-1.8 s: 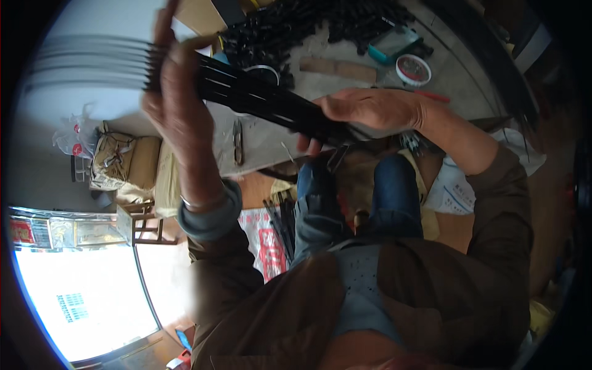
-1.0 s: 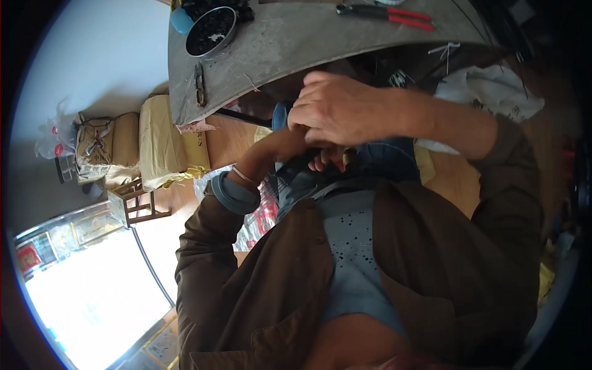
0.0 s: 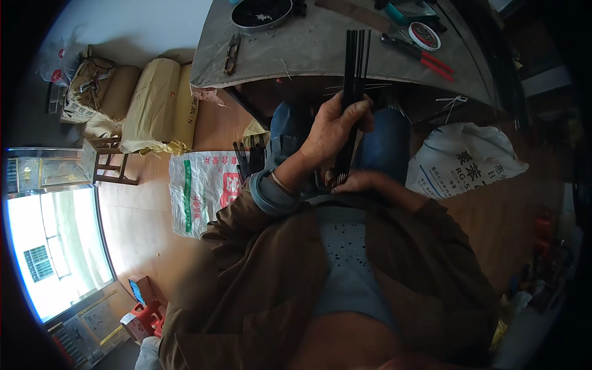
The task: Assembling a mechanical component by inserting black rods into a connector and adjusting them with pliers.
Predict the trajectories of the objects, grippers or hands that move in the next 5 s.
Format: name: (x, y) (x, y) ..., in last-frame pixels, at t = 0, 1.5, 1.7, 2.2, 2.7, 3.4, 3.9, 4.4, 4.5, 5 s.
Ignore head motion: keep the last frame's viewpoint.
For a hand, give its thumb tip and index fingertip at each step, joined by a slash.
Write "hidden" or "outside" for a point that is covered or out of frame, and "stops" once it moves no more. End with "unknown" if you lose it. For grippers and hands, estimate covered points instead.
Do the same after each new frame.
bundle of black hinged rods: (352, 116) (360, 159) (359, 160) (358, 157) (361, 149) (377, 132) (378, 131) (373, 138) (372, 140) (355, 148)
black cylindrical plastic cap: hidden hidden hidden hidden hidden hidden outside outside (363, 20) (322, 81)
left hand: (366, 103)/(370, 104) (360, 106)/(371, 108) (361, 95)/(370, 96) (365, 97)/(374, 101) outside/(354, 14) outside outside outside (369, 10)/(372, 14) (335, 80)/(340, 78)
right hand: (333, 192)/(329, 188) (368, 126)/(365, 120) (368, 126)/(365, 124) (358, 119)/(346, 114) (359, 118)/(351, 117) (375, 109)/(367, 109) (375, 108)/(369, 108) (376, 107)/(371, 106) (375, 109)/(368, 107) (359, 108)/(347, 107)

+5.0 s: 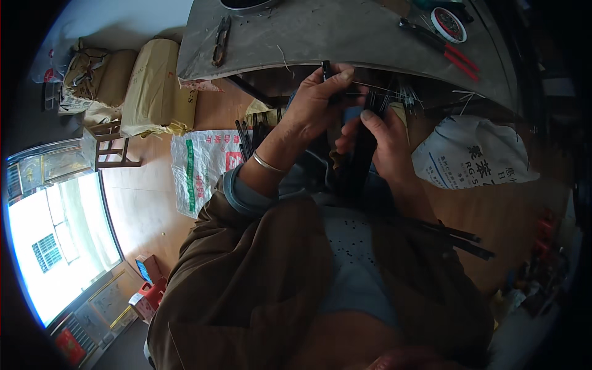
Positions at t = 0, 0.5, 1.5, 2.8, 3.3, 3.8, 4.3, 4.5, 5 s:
black cylindrical plastic cap: (327, 72) (349, 57) (338, 65) (333, 61) (334, 59) (335, 86) (331, 86) stops
small black connector with thin stem: (352, 95) (377, 80) (369, 86) (368, 83) (368, 82) (363, 85) stops
left hand: (344, 73)/(350, 69) (372, 57)/(376, 56) (362, 68)/(368, 66) (362, 67)/(368, 66) (363, 69)/(363, 66) (358, 94)/(359, 85) (359, 96)/(358, 87) (357, 96)/(359, 88) (353, 97)/(356, 87)
right hand: (369, 107)/(356, 104) (371, 110)/(360, 116) (372, 114)/(357, 115) (370, 111)/(356, 110) (365, 111)/(356, 109) (365, 110)/(358, 102) (355, 117)/(353, 108) (357, 116)/(350, 110) (357, 117)/(346, 117)

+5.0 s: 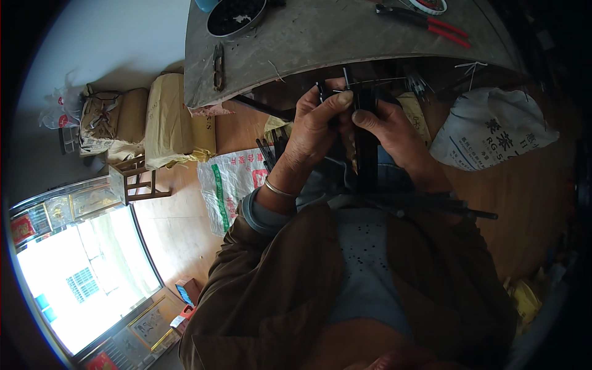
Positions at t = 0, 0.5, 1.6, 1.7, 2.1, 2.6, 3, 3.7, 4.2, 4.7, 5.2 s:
black cylindrical plastic cap: (322, 92) (321, 93) (322, 101) (323, 100) (302, 80) (344, 53) (345, 53) (349, 53) (346, 56) (349, 58) (352, 60)
left hand: (345, 94)/(347, 84) (345, 93)/(346, 85) (348, 104)/(349, 95) (352, 106)/(353, 97) (287, 54)/(309, 43) (349, 54)/(357, 45) (347, 57)/(358, 46) (354, 60)/(359, 49) (346, 55)/(357, 52) (338, 57)/(352, 58) (359, 96)/(356, 81)
right hand: (355, 112)/(346, 116) (352, 115)/(345, 120) (355, 113)/(344, 107) (357, 109)/(346, 102) (358, 104)/(348, 91) (362, 103)/(354, 101) (361, 102)/(353, 106) (360, 101)/(355, 104) (361, 101)/(355, 101) (362, 100)/(354, 98) (364, 103)/(355, 95)

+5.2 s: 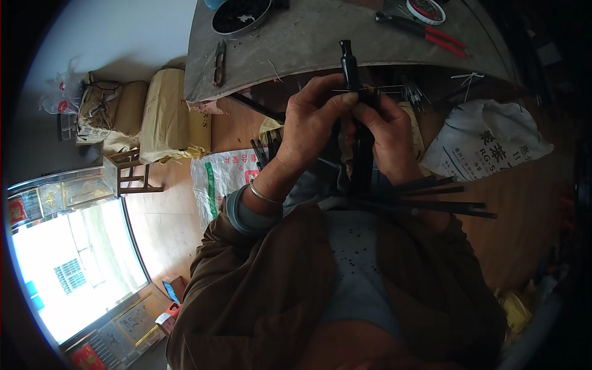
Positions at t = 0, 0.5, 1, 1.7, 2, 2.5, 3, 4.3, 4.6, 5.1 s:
bundle of black hinged rods: (363, 148) (361, 148) (363, 148) (362, 150) (365, 152) (361, 152) (362, 152) (368, 155) stops
black cylindrical plastic cap: (349, 63) (346, 65) (348, 65) (344, 65) (355, 68) (346, 66) (347, 66) (371, 74) (375, 76) (380, 79)
left hand: (353, 98)/(352, 84) (352, 101)/(351, 87) (349, 102)/(352, 82) (344, 101)/(349, 84) (348, 107)/(356, 88) (343, 108)/(349, 84) (344, 107)/(351, 87) (362, 119)/(368, 97) (363, 120)/(371, 97) (366, 125)/(377, 101)
right hand: (358, 105)/(350, 97) (357, 105)/(352, 97) (355, 112)/(350, 111) (351, 113)/(344, 112) (361, 112)/(348, 117) (357, 113)/(343, 110) (364, 106)/(343, 112) (374, 110)/(353, 99) (379, 113)/(356, 102) (382, 118)/(351, 106)

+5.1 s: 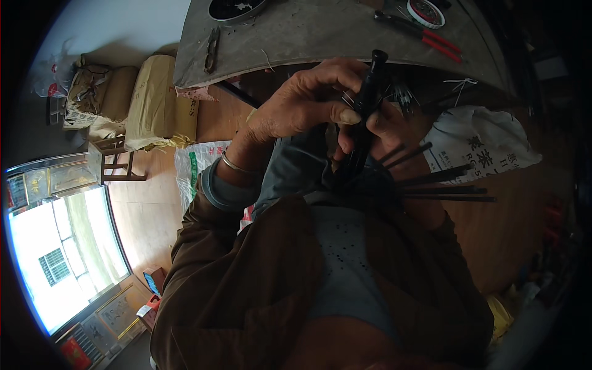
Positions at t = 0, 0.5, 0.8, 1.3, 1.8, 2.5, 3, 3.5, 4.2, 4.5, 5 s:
bundle of black hinged rods: (357, 153) (362, 138) (350, 123) (339, 120) (341, 117) (333, 117) (329, 116) (329, 116) (327, 119) stops
black cylindrical plastic cap: (374, 74) (368, 59) (368, 52) (350, 46) (354, 44) (341, 43) (334, 41) (331, 42) (332, 46) (332, 47) (324, 44)
left hand: (356, 119)/(370, 95) (371, 189)/(370, 94) (368, 101)/(356, 80) (352, 78)/(346, 71) (354, 78)/(350, 70) (340, 78)/(337, 64) (334, 74)/(331, 66) (332, 72)/(326, 67) (334, 79)/(328, 72) (333, 82)/(327, 74) (326, 77)/(320, 73)
right hand: (373, 113)/(342, 100) (368, 101)/(351, 94) (363, 87)/(354, 80) (346, 89)/(345, 67) (348, 96)/(347, 87) (335, 90)/(337, 101) (328, 96)/(336, 93) (345, 91)/(354, 84) (344, 86)/(351, 83) (343, 86)/(351, 84) (341, 101)/(344, 93)

